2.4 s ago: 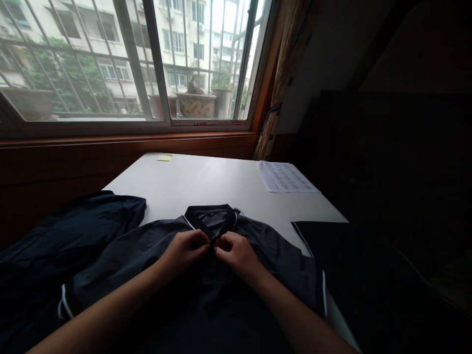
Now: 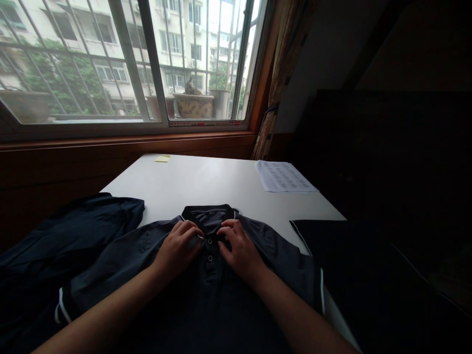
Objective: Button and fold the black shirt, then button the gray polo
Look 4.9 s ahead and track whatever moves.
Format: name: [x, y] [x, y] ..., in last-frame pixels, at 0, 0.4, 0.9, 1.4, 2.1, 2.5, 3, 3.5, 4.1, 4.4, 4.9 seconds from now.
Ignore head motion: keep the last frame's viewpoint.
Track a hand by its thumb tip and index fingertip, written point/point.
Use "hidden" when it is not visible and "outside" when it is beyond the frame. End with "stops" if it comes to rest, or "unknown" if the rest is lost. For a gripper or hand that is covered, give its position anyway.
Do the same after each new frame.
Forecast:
left hand: [202, 241]/[206, 239] [206, 249]/[212, 248] [202, 247]/[213, 239] [203, 249]/[212, 248] [203, 250]/[210, 251] [202, 244]/[209, 241] [202, 244]/[207, 243] [204, 240]/[212, 233] [205, 238]/[209, 237] [205, 240]/[212, 238] [204, 235]/[207, 237]
right hand: [223, 242]/[217, 233] [223, 241]/[216, 231] [225, 240]/[218, 229] [224, 241]/[217, 229] [221, 243]/[211, 231] [222, 241]/[216, 241] stops

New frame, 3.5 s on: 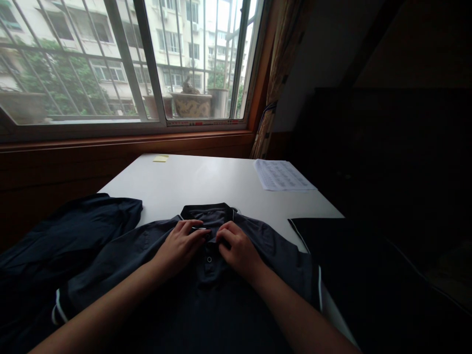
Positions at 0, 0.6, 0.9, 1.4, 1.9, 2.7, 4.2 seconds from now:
left hand: [202, 239]/[210, 233] [203, 238]/[207, 236] [204, 240]/[210, 237] [202, 234]/[205, 236] [202, 233]/[205, 233] [203, 240]/[201, 235] [207, 249]/[212, 246]

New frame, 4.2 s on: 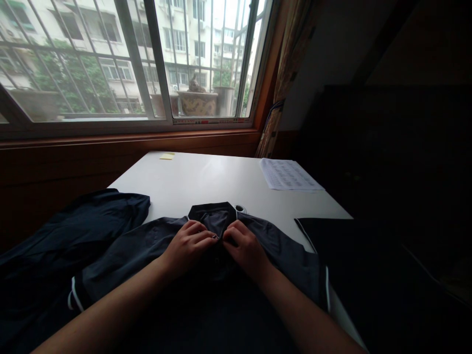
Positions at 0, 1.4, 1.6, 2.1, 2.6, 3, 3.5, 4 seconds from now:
left hand: [214, 245]/[219, 242] [211, 239]/[216, 234] [211, 238]/[216, 234] [210, 239]/[216, 235] [211, 240]/[216, 236] [212, 238]/[215, 236] [212, 237]/[217, 232] [213, 237]/[214, 237]

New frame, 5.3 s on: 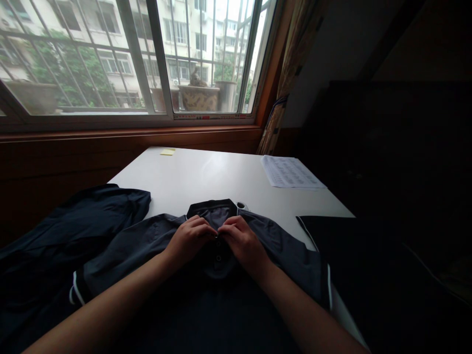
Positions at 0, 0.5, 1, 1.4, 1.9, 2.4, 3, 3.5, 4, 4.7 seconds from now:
right hand: [225, 234]/[219, 231] [225, 234]/[221, 233] [221, 236]/[217, 237] [220, 238]/[218, 240] [221, 239]/[219, 241] [219, 242]/[219, 244] [219, 241]/[216, 244] [219, 241]/[218, 240] [218, 241]/[218, 241] [228, 233]/[222, 224]

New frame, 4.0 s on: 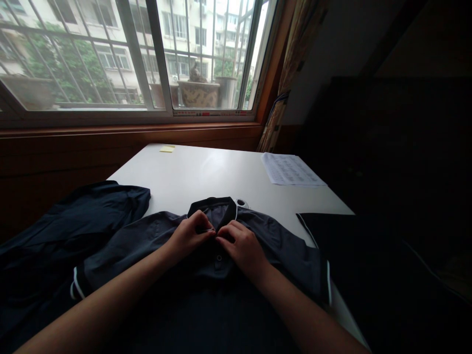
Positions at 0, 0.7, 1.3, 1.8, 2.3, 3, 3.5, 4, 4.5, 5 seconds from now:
dark gray polo shirt with white trim: [218, 293] [219, 294] [216, 292] [215, 292] [216, 293] [214, 313] [219, 302] [219, 290] [218, 288] [219, 295]
left hand: [214, 232]/[209, 228] [209, 228]/[215, 223] [193, 214]/[197, 209] [199, 220]/[198, 215] [195, 223]/[196, 205] [154, 210]/[155, 209] [174, 204]/[179, 200] [193, 197]/[195, 193] [189, 196]/[192, 194] [189, 196]/[192, 195]
right hand: [218, 238]/[218, 238] [228, 229]/[222, 221] [226, 232]/[218, 214] [225, 232]/[223, 214] [252, 220]/[253, 207] [282, 214]/[283, 216] [295, 218]/[289, 207] [246, 206]/[245, 202] [279, 217]/[278, 208] [306, 219]/[306, 217]

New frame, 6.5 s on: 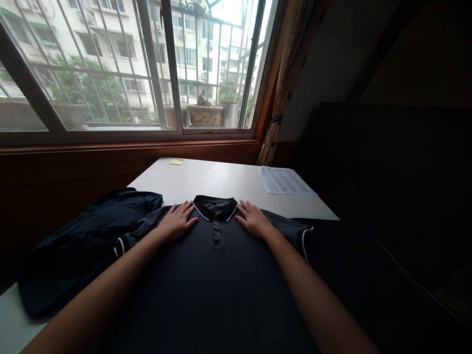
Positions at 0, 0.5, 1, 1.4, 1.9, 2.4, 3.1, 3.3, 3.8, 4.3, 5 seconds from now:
right hand: [235, 217]/[236, 205] [241, 215]/[240, 204] [227, 271]/[226, 268] [230, 268]/[227, 270] [233, 278]/[224, 268] [234, 279]/[230, 278] [238, 275]/[229, 269] [245, 268]/[230, 262] [239, 288]/[223, 272] [237, 300]/[217, 308] outside/[218, 343]

